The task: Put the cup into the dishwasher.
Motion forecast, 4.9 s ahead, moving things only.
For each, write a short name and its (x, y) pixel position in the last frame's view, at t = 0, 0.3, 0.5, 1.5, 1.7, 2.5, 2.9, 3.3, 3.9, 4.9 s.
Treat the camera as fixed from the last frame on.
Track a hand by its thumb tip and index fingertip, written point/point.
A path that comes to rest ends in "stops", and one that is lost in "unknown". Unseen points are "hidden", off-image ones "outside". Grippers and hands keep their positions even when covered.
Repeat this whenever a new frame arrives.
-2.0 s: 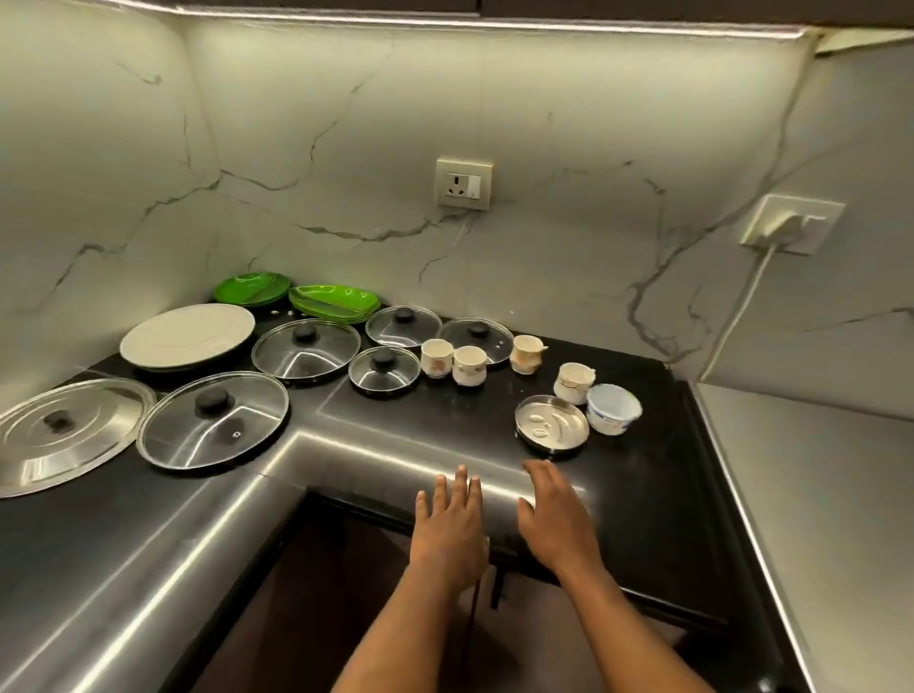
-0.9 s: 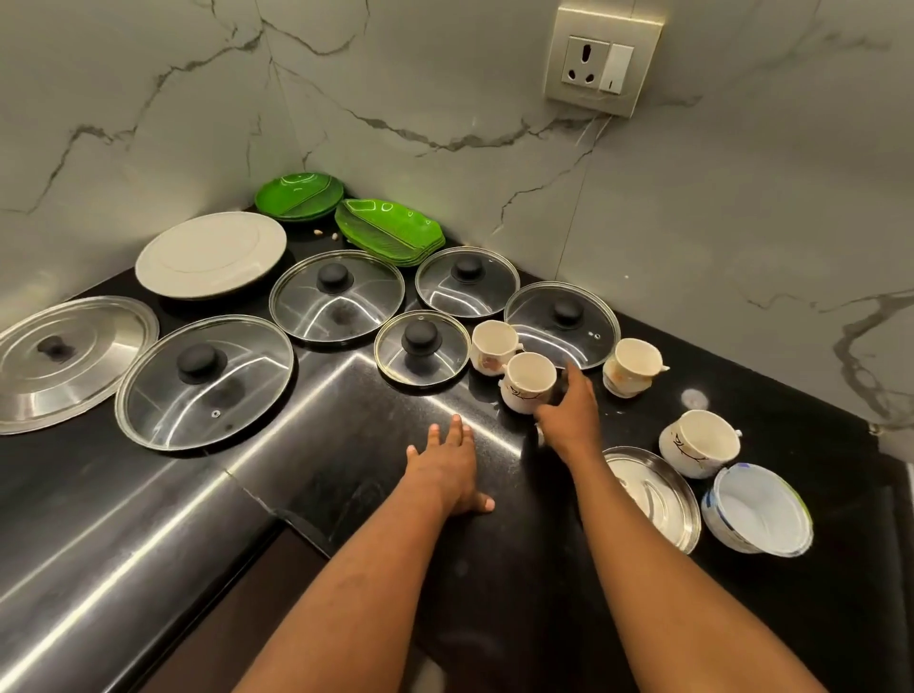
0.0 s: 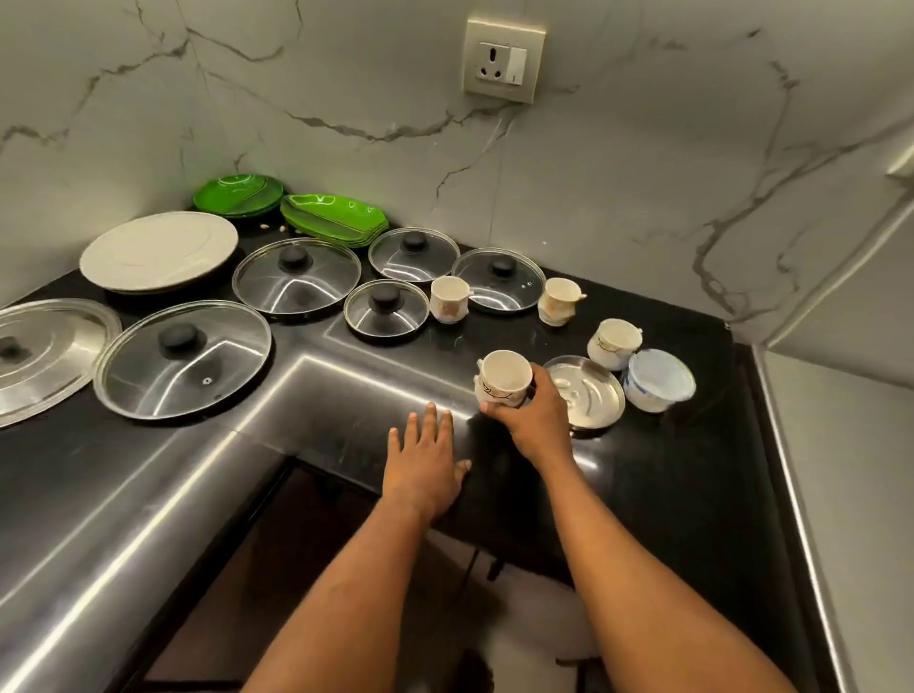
white cup with dark pattern: (503, 380) (522, 511) (586, 641) outside outside outside outside stops
left hand: (467, 458)/(444, 406) (459, 575)/(441, 503) (515, 689)/(498, 595) outside outside outside outside outside (486, 526)/(477, 451) (446, 396)/(416, 347)
right hand: (479, 410)/(512, 370) (487, 539)/(532, 487) (543, 660)/(593, 592) outside outside outside outside outside (522, 522)/(554, 466) (438, 319)/(455, 290)

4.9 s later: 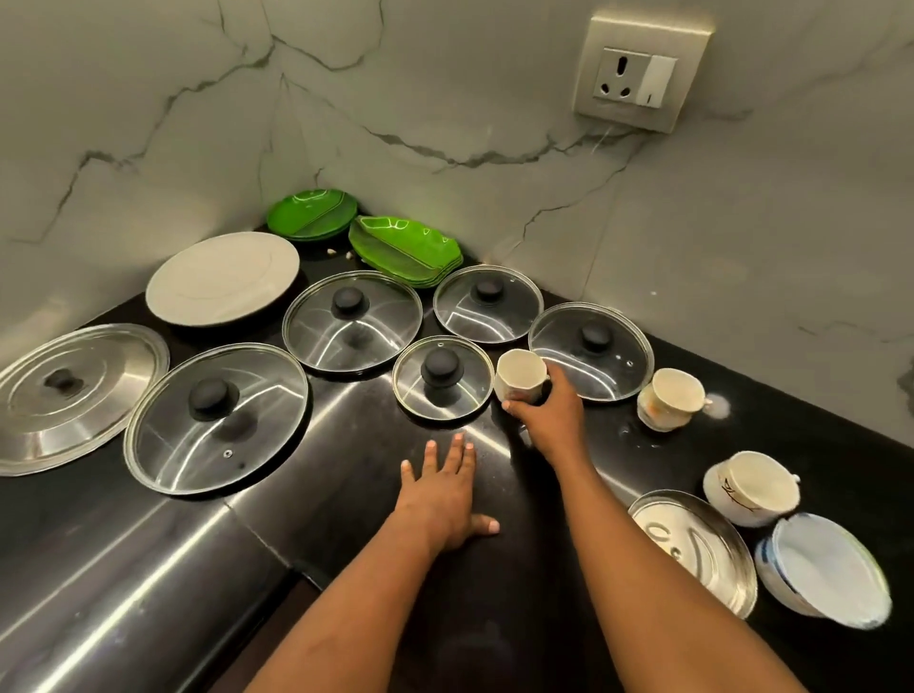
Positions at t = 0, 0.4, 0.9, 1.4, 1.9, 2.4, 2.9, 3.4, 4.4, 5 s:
white cup with pink pattern: (520, 377) (524, 391) (526, 533) outside outside outside outside outside hidden hidden
left hand: (495, 520)/(469, 437) (496, 521)/(470, 437) (480, 591)/(463, 514) outside outside outside outside outside outside outside
right hand: (501, 409)/(529, 370) (499, 420)/(534, 382) (494, 558)/(543, 511) outside outside outside outside outside outside outside

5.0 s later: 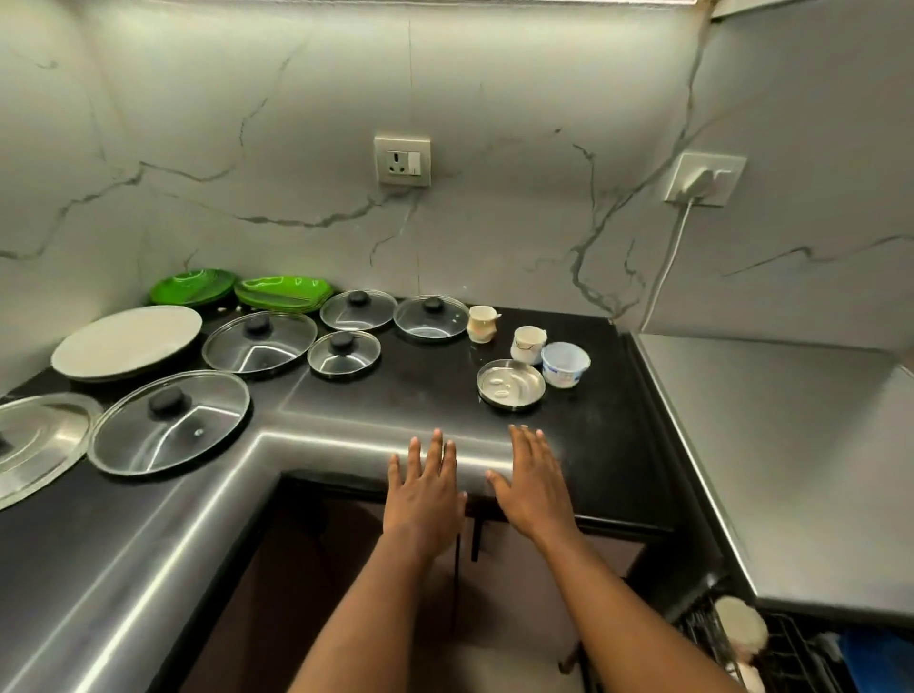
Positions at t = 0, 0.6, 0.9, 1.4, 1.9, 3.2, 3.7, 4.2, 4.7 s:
white and blue plastic tub: (564, 364) (564, 364) (569, 372) (570, 378) (583, 442) outside outside outside outside
left hand: (465, 484)/(449, 432) (512, 424)/(497, 375) (513, 427)/(495, 369) (517, 428)/(504, 372) (537, 485)/(521, 428) outside outside outside outside
right hand: (489, 463)/(517, 418) (546, 387)/(582, 354) (548, 388)/(600, 352) (551, 394)/(604, 365) (560, 467)/(606, 433) outside outside outside outside

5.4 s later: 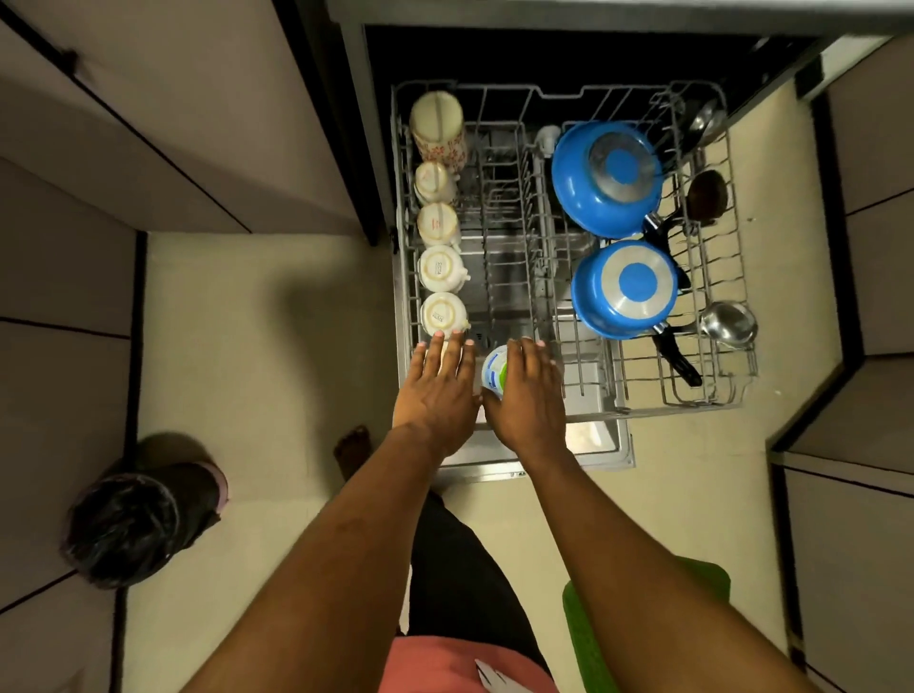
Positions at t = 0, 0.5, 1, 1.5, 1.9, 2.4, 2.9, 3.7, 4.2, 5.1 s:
white cup with dark pattern: outside outside outside outside outside outside outside outside outside (518, 303)
left hand: (478, 383)/(465, 331) (365, 261)/(325, 178) outside outside outside outside outside outside (41, 97)/outside (424, 327)/(409, 266)
right hand: (484, 383)/(516, 335) (374, 268)/(404, 192) outside outside outside outside outside outside outside (491, 336)/(540, 290)

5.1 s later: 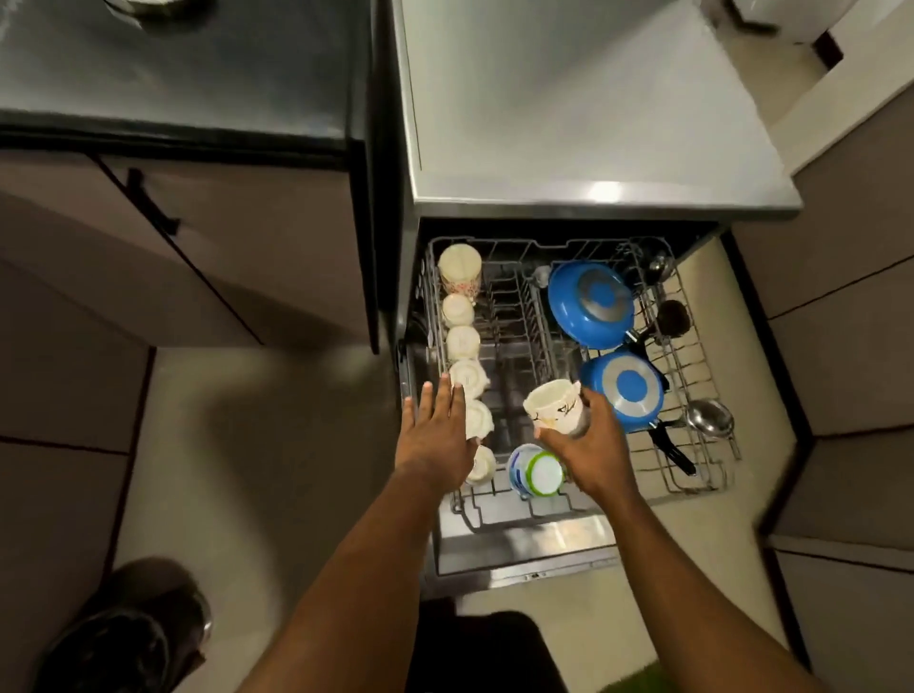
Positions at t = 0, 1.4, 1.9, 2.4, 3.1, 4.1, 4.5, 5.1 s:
white cup with dark pattern: (556, 407) (531, 414) (536, 423) stops
left hand: (472, 429)/(455, 377) (478, 418)/(461, 368) (473, 446)/(452, 391) (397, 413)/(356, 344) (19, 241)/outside outside outside outside
right hand: (533, 436)/(568, 394) (522, 429)/(550, 394) (519, 449)/(534, 412) (428, 407)/(440, 337) (98, 202)/(130, 106) outside outside outside

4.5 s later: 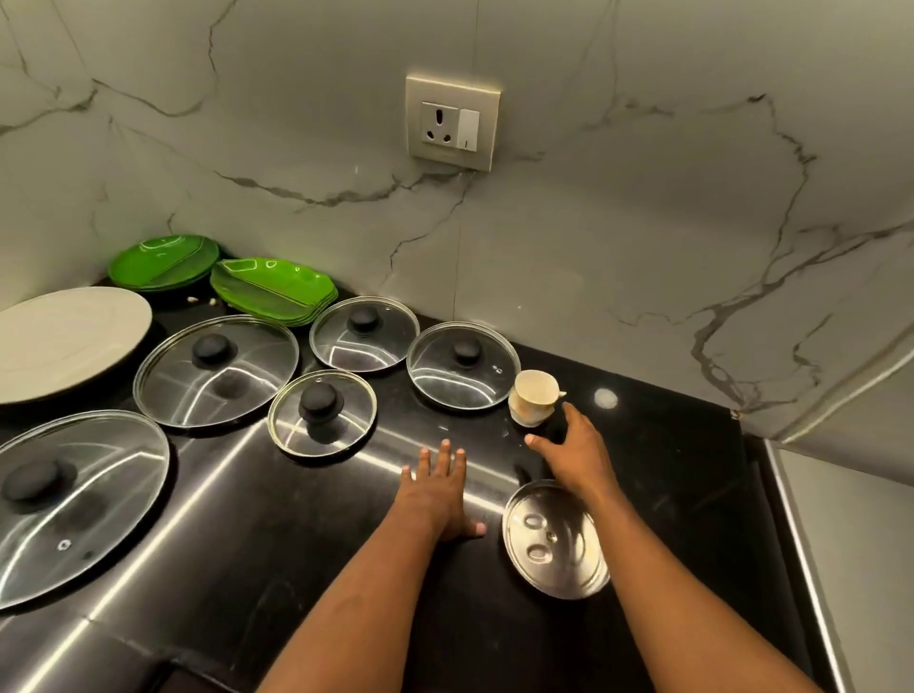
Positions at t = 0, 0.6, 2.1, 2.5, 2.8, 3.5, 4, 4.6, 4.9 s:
cream and yellow cup: (534, 397) (533, 390) outside outside hidden outside outside outside outside
left hand: (481, 526)/(458, 444) (484, 529)/(462, 441) outside outside outside outside outside outside outside
right hand: (523, 439)/(561, 402) (512, 413)/(546, 393) outside outside unknown

